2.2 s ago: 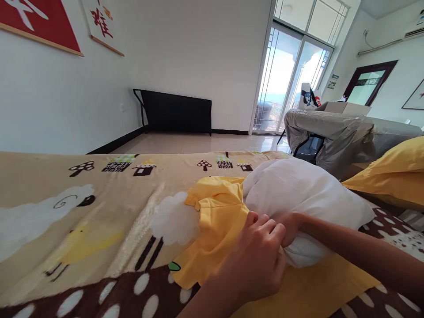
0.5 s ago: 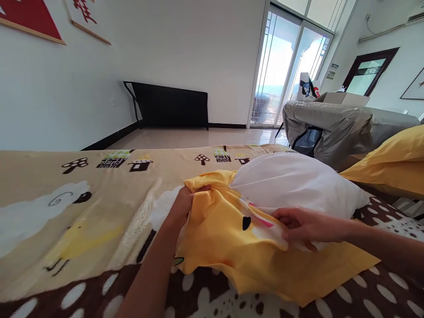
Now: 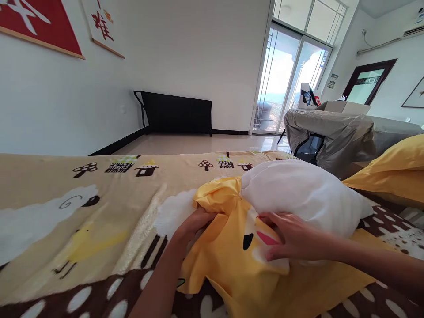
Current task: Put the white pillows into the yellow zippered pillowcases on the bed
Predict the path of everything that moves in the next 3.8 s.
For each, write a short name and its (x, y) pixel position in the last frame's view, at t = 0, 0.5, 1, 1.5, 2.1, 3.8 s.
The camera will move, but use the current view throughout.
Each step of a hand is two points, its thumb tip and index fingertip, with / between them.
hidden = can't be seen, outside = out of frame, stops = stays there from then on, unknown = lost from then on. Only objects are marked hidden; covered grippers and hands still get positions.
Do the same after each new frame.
yellow cartoon pillowcase: (242, 247) (230, 203) (223, 221) (220, 213) (217, 211) (213, 214)
left hand: (224, 214)/(224, 209) (190, 177)/(197, 177) (187, 201)/(182, 203) (241, 248)/(232, 248) (221, 223)/(217, 227) (204, 222)/(202, 220)
right hand: (265, 258)/(261, 229) (239, 183)/(243, 189) (232, 199)/(231, 201) (245, 230)/(245, 234) (232, 222)/(243, 225) unknown

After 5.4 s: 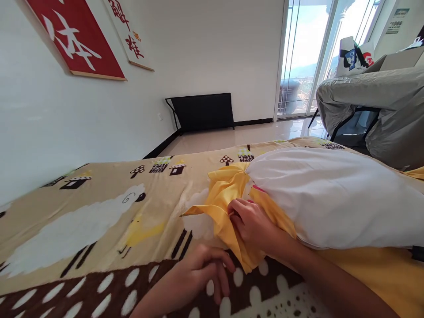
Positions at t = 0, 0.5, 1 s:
left hand: (223, 269)/(234, 273) (216, 226)/(220, 220) (205, 222)/(209, 220)
right hand: (233, 215)/(232, 219) (222, 231)/(221, 235) (215, 254)/(220, 258)

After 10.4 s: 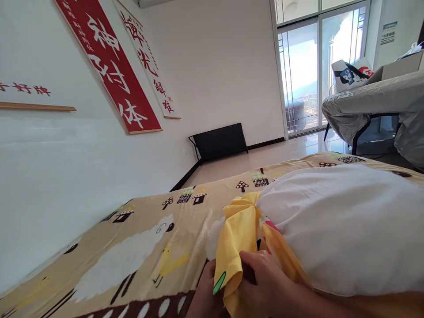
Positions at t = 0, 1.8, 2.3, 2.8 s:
left hand: (235, 267)/(232, 263) (233, 274)/(227, 272) unknown
right hand: (236, 280)/(243, 283) (235, 298)/(238, 299) (239, 291)/(242, 293) (242, 264)/(248, 272)

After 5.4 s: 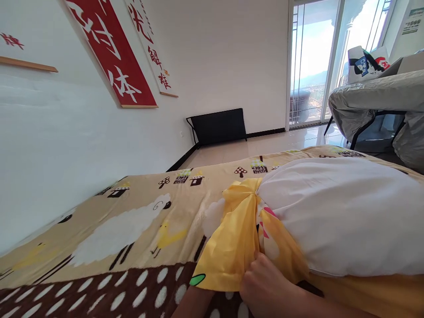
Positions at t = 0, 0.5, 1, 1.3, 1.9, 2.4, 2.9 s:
yellow cartoon pillowcase: (246, 238) (247, 231) (249, 232) (252, 231) (251, 229) (247, 227) (245, 233)
right hand: (248, 298)/(251, 302) (248, 288)/(254, 266) (244, 230)/(250, 237) (244, 233)/(252, 238) (245, 217)/(247, 223) (237, 237)/(236, 237) (237, 303)/(236, 300)

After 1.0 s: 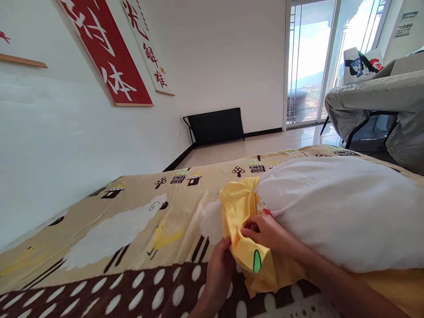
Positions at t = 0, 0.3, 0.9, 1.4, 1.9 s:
left hand: (231, 238)/(237, 236) (241, 238)/(244, 240) (248, 253)/(242, 249) (233, 236)/(233, 236) (215, 224)/(219, 231)
right hand: (242, 229)/(248, 236) (242, 232)/(250, 237) (243, 216)/(245, 223) (235, 236)/(234, 236) (235, 302)/(234, 299)

